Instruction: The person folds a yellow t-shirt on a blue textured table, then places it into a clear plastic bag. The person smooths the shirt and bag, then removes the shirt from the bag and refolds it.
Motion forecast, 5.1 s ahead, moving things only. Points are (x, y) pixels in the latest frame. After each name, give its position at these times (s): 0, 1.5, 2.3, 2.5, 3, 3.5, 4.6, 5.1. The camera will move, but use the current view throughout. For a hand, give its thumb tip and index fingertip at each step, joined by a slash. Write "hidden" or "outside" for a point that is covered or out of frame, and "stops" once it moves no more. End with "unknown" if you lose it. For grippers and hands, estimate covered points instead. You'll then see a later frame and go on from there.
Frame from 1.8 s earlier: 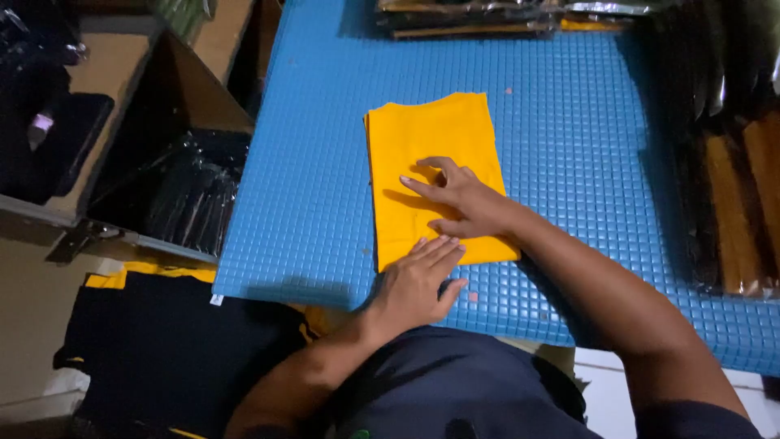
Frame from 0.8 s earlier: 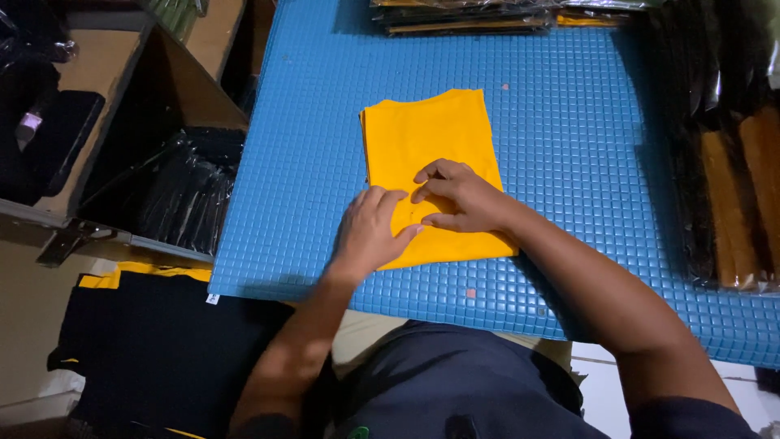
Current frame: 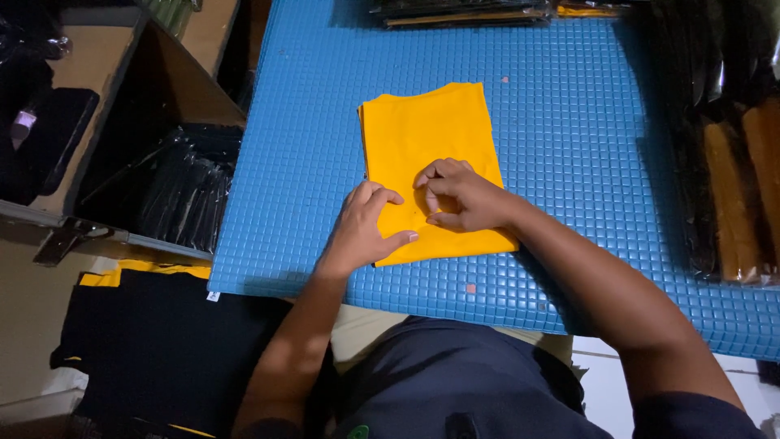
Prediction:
left hand: (413, 235)/(402, 202) (314, 166)/(294, 156) (449, 206)/(418, 162) (399, 176)/(357, 147) (411, 128)/(393, 97) (421, 144)/(443, 136) (486, 249)/(513, 218) (417, 118)/(412, 87)
right hand: (426, 222)/(432, 212) (426, 218)/(424, 202) (443, 174)/(434, 135) (481, 140)/(479, 103) (431, 130)/(435, 98) (398, 231)/(370, 208) (431, 142)/(406, 124) (430, 111)/(431, 80)

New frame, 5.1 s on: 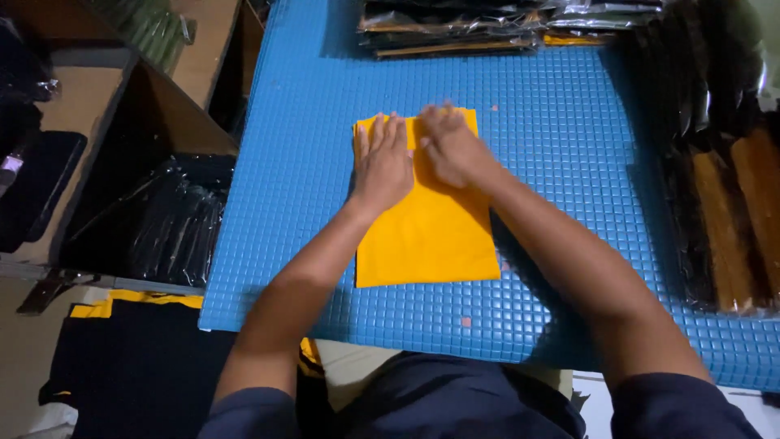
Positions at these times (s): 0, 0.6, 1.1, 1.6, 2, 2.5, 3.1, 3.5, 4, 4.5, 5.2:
left hand: (411, 152)/(404, 121) (353, 135)/(340, 125) (369, 131)/(359, 126) (355, 126)/(350, 131) (350, 129)/(345, 136) (356, 132)/(345, 138) (387, 149)/(364, 124) (381, 152)/(354, 129) (382, 191)/(371, 157) (425, 240)/(412, 208) (421, 261)/(412, 222)
right hand: (423, 144)/(423, 113) (491, 113)/(501, 95) (458, 132)/(476, 121) (462, 120)/(475, 112) (458, 121)/(480, 119) (469, 122)/(480, 119) (425, 153)/(439, 117) (445, 151)/(460, 115) (444, 197)/(444, 155) (427, 242)/(426, 200) (444, 259)/(436, 212)

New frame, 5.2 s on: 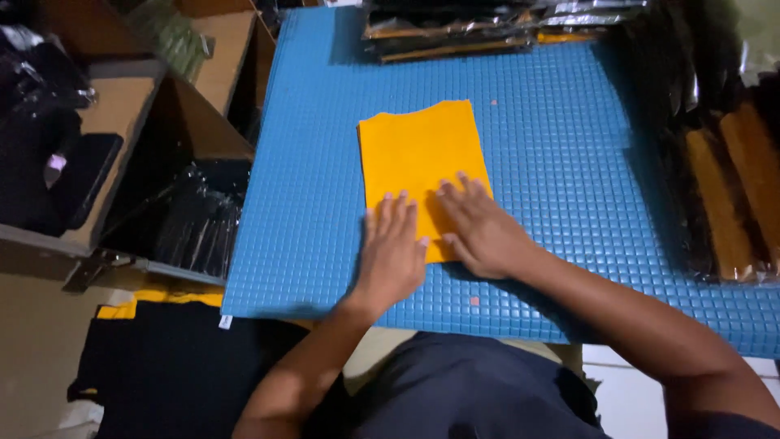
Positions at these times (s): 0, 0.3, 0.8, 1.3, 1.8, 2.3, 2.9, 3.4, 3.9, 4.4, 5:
yellow t-shirt: (425, 182) (425, 182) (426, 181) (431, 180) (407, 175) (434, 195) (438, 193) (439, 190) (442, 191) (427, 186) (427, 186)
left hand: (424, 238)/(415, 203) (419, 261)/(394, 220) (391, 266)/(395, 219) (367, 211)/(387, 184) (326, 170)/(338, 163) (357, 136)/(352, 127) (442, 187)/(434, 154) (431, 172)/(408, 140) (432, 226)/(415, 188) (425, 191)/(399, 158) (432, 227)/(421, 187)
right hand: (446, 237)/(438, 193) (449, 266)/(456, 207) (414, 264)/(403, 251) (418, 260)/(407, 255) (483, 220)/(476, 232) (499, 177)/(508, 148) (446, 197)/(454, 153) (485, 184)/(525, 135) (452, 241)/(476, 189) (432, 199)/(432, 153) (430, 215)/(421, 175)

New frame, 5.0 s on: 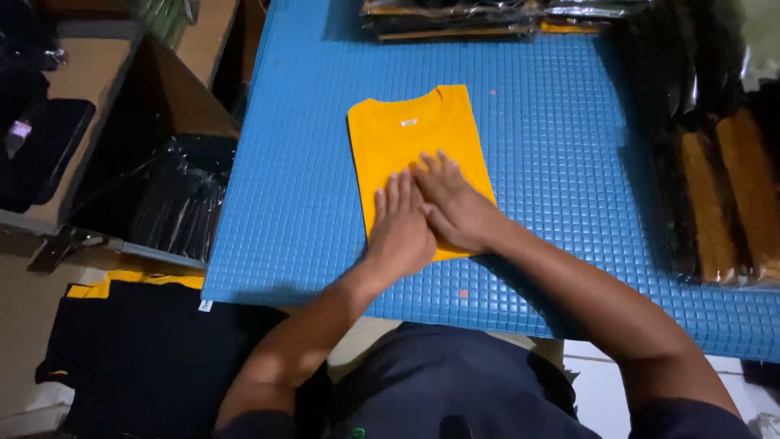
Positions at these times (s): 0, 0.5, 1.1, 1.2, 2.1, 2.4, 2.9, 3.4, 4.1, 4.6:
left hand: (425, 222)/(415, 180) (399, 244)/(367, 209) (421, 299)/(386, 244) (410, 302)/(379, 249) (369, 156)/(354, 119) (428, 193)/(415, 149) (416, 186)/(394, 141) (380, 156)/(364, 126) (424, 186)/(413, 150) (425, 217)/(413, 179)
right hand: (424, 210)/(416, 168) (473, 221)/(478, 175) (468, 282)/(471, 221) (478, 281)/(485, 219) (413, 254)/(389, 224) (451, 159)/(443, 128) (473, 100)/(471, 75) (459, 131)/(463, 95) (424, 184)/(424, 148) (430, 214)/(431, 168)

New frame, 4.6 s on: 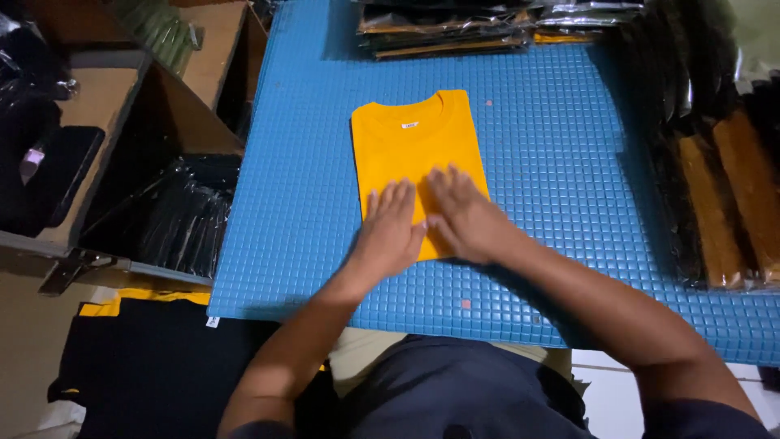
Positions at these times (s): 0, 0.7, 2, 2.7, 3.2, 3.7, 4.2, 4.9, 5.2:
yellow t-shirt: (422, 176) (422, 176) (418, 188) (454, 226) (444, 219) stops
left hand: (426, 223)/(413, 186) (377, 265)/(378, 260) (411, 198)/(400, 179) (424, 189)/(406, 151) (449, 180)/(432, 146) (442, 170)/(426, 130) (439, 172)/(422, 130) stops
right hand: (431, 220)/(431, 175) (461, 265)/(448, 234) (475, 203)/(475, 165) (432, 184)/(437, 138) (452, 114)/(453, 90) outside outside outside outside

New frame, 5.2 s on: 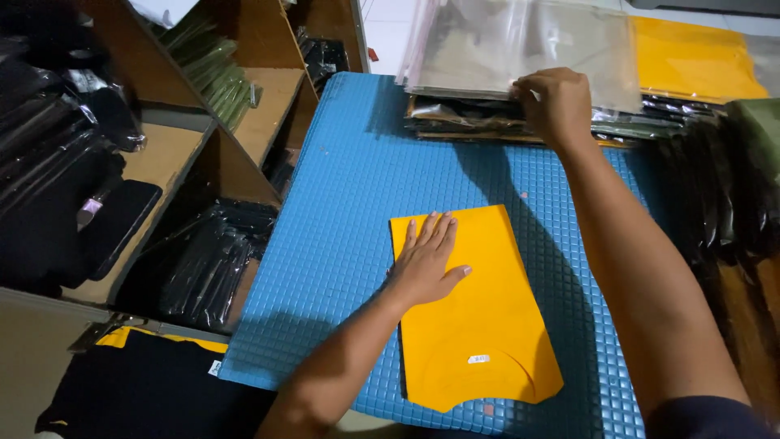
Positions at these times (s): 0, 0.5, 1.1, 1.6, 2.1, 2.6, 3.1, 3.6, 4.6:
clear plastic bag: (522, 49) (423, 119) (403, 193) (351, 191) (377, 181) (378, 177) (368, 186) (377, 182) (370, 184)
left hand: (469, 267)/(456, 221) (323, 195)/(378, 185) (349, 218)/(367, 211) (321, 192)/(329, 176) (401, 214)/(377, 185) (393, 215)/(399, 207) (433, 241)/(413, 203) (422, 228)/(419, 224) (393, 208)/(399, 206)
right hand: (515, 86)/(514, 85) (445, 182)/(453, 190) (443, 208)/(442, 209) (423, 235)/(416, 202) (435, 212)/(436, 194) (438, 203)/(439, 183) (429, 218)/(427, 199) (445, 205)/(452, 171) (421, 244)/(417, 216)

